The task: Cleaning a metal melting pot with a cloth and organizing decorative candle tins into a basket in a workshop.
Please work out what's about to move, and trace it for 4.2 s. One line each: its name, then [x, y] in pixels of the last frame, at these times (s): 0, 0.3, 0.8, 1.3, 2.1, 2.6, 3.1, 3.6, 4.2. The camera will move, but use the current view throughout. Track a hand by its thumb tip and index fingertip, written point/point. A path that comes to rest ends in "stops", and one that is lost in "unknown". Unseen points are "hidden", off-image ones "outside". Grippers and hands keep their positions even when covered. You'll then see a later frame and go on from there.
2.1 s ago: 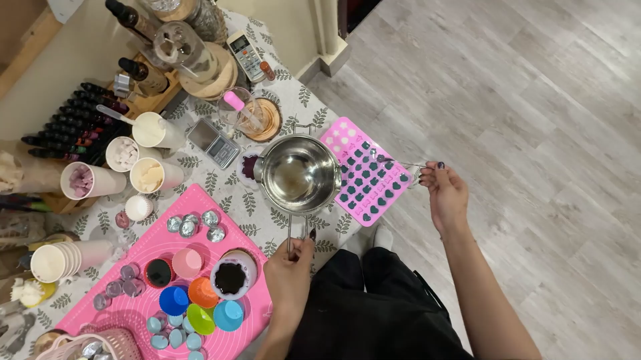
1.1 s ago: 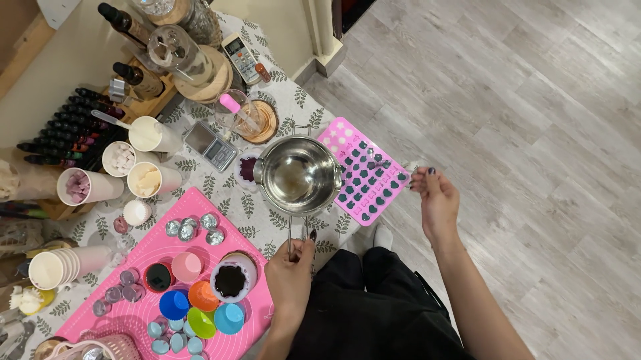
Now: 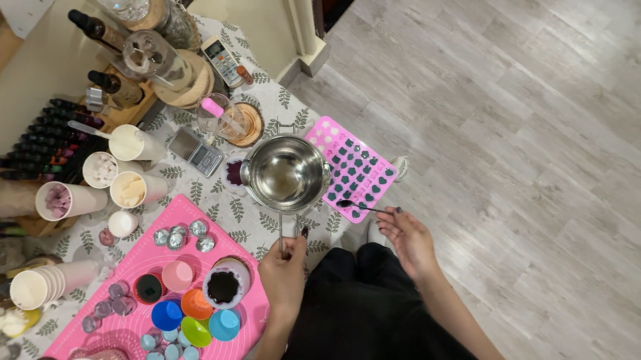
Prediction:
steel melting pot with wire handle: [286, 173] [285, 174] [276, 179] [258, 185] [255, 212] [273, 213] [283, 264] outside outside
small metal spoon: [364, 207] [375, 191] [367, 196] [373, 193] [384, 174] [389, 175] [335, 259] outside outside
left hand: [300, 238]/[303, 250] [299, 238]/[303, 251] [292, 242]/[296, 257] [281, 252]/[285, 265] [279, 276]/[284, 290] [294, 277]/[298, 292] [329, 325]/[338, 333] outside outside
right hand: [400, 211]/[386, 211] [411, 198]/[397, 196] [390, 221]/[377, 216] [396, 215]/[393, 206] [413, 192]/[409, 184] [413, 197]/[412, 187] [382, 267]/[374, 251] outside outside

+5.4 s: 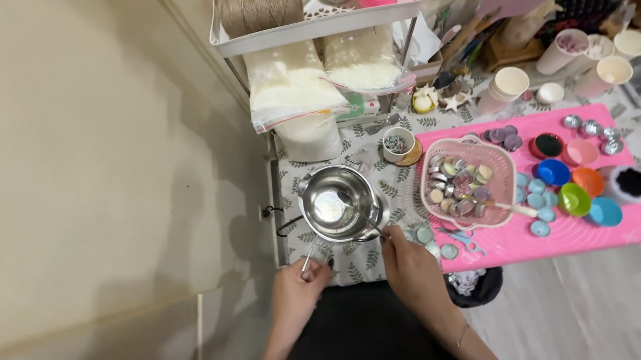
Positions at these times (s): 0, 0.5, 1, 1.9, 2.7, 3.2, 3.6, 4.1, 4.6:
steel melting pot with wire handle: [338, 203] [331, 206] [356, 217] [301, 202] [272, 197] [271, 188] [272, 187] [270, 188] [253, 180]
small metal spoon: [369, 221] [355, 228] [378, 248] [425, 194] [364, 152] [366, 150] [362, 173] [361, 193] [360, 197]
small clear glass beaker: [357, 160] [357, 160] [357, 160] [357, 160] [357, 160] [363, 169] [365, 186] [365, 202] [367, 207]
left hand: [327, 267]/[322, 280] [312, 270]/[306, 280] [325, 280]/[317, 286] [313, 267]/[315, 275] [289, 263]/[291, 271] [284, 255]/[287, 265] [283, 253]/[286, 263] [279, 256]/[281, 265] [265, 250]/[267, 260]
right hand: [385, 244]/[387, 237] [372, 254]/[372, 247] [400, 273]/[400, 264] [458, 220]/[448, 219] [367, 152]/[373, 150] [361, 166]/[376, 145] [365, 196]/[367, 166] [362, 216]/[367, 180] [392, 246]/[399, 228]

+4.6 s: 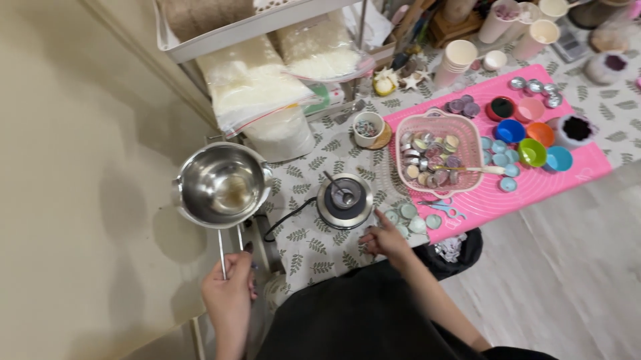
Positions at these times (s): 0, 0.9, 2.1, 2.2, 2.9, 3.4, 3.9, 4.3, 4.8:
steel melting pot with wire handle: [222, 185] [234, 175] [254, 166] [259, 163] [332, 165] [426, 125] [480, 130] [448, 127] [405, 129]
white tissue: [367, 22] [367, 22] [367, 22] [367, 22] outside [476, 106] [479, 126] [451, 125] [406, 128]
left hand: [247, 255]/[250, 265] [256, 247]/[259, 257] [265, 237]/[269, 245] [268, 236]/[270, 242] [368, 240]/[369, 246] [443, 200]/[438, 215] [473, 203]/[462, 209] [452, 201]/[445, 212] [426, 202]/[425, 212]
right hand: [372, 230]/[376, 212] [370, 235]/[377, 209] [372, 248]/[369, 239] [382, 235]/[376, 230] [383, 14]/[381, 13] [495, 111]/[491, 108] [487, 140]/[472, 131] [477, 35]/[468, 28] [389, 32]/[381, 28]

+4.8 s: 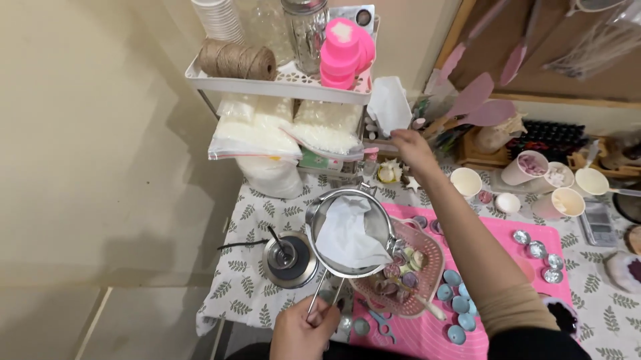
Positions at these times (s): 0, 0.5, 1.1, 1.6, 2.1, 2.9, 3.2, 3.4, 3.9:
steel melting pot with wire handle: [351, 233] [350, 235] [358, 239] [362, 235] [396, 251] [417, 266] stops
white tissue: [348, 233] [348, 236] [355, 241] [359, 237] [386, 261] [405, 270] [409, 270] [405, 267] [415, 267]
white tissue: [389, 104] [386, 109] [391, 116] [465, 133] [399, 247] [410, 269] [414, 267] [410, 266] [421, 266]
left hand: [334, 312]/[328, 322] [331, 311]/[325, 325] [336, 313]/[329, 326] [344, 307]/[339, 320] [369, 324]/[363, 330] [388, 340]/[377, 345] [392, 344]/[382, 353] stops
right hand: [394, 140]/[392, 133] [412, 141]/[407, 130] [380, 157]/[383, 141] [492, 156]/[472, 147] [390, 266]/[385, 240] [418, 289]/[416, 289] [427, 284]/[426, 277] [401, 273]/[403, 263] [424, 275]/[421, 269]

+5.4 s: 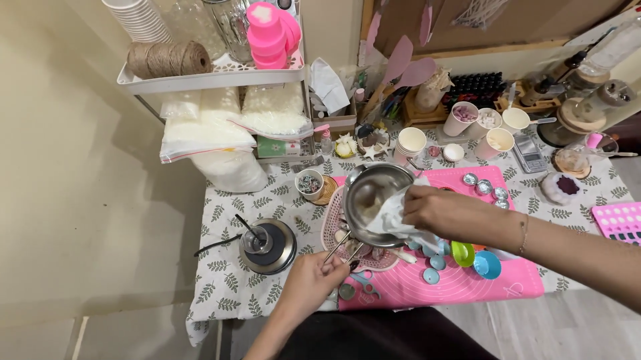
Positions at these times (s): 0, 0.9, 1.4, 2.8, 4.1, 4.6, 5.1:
steel melting pot with wire handle: [382, 204] [381, 206] [387, 218] [381, 203] [398, 197] [391, 202] [386, 208]
white tissue: [399, 220] [368, 226] [368, 232] [376, 229] [397, 193] [390, 209] [384, 218]
white tissue: [402, 217] [369, 224] [369, 232] [377, 229] [398, 191] [391, 207] [385, 215]
left hand: [345, 268]/[337, 278] [354, 274]/[346, 284] [356, 280]/[347, 288] [362, 257]/[365, 275] [370, 248]/[360, 276] [367, 258]/[358, 287] [359, 264]/[357, 288]
right hand: [422, 228]/[414, 226] [387, 235]/[378, 233] [382, 228]/[366, 225] [382, 231]/[374, 230] [401, 201]/[391, 189] [393, 206]/[381, 202] [382, 215]/[371, 207]

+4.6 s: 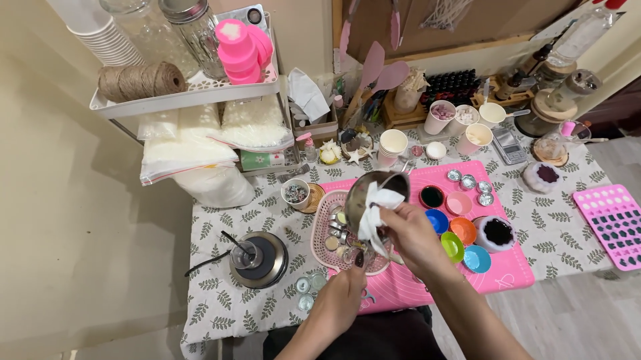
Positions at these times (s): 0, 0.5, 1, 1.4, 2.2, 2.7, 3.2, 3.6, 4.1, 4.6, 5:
steel melting pot with wire handle: [378, 206] [373, 213] [374, 222] [367, 215] [369, 192] [366, 169] [369, 143] [369, 148] [367, 151] [370, 156] [385, 168]
white tissue: [377, 214] [371, 223] [366, 217] [357, 209] [357, 188] [358, 196] [366, 141] [355, 142] [361, 148] [358, 179] [379, 165]
white tissue: [378, 211] [372, 220] [366, 216] [357, 208] [357, 186] [358, 194] [366, 140] [354, 141] [361, 147] [358, 178] [378, 164]
left hand: [357, 265]/[352, 294] [350, 271]/[351, 296] [354, 277]/[356, 314] [341, 268]/[345, 301] [349, 242]/[350, 277] [341, 226]/[345, 259] [336, 194]/[337, 229] [348, 205]/[354, 241] [344, 208]/[354, 244] [344, 211]/[346, 251] [348, 220]/[349, 258]
right hand: [379, 211]/[367, 207] [369, 221]/[358, 213] [375, 220]/[364, 200] [364, 210]/[358, 198] [352, 183]/[344, 179] [365, 205]/[357, 200] [380, 149]/[372, 141] [364, 145]/[352, 133] [372, 151]/[368, 145] [364, 189]/[359, 183] [414, 177]/[403, 171]

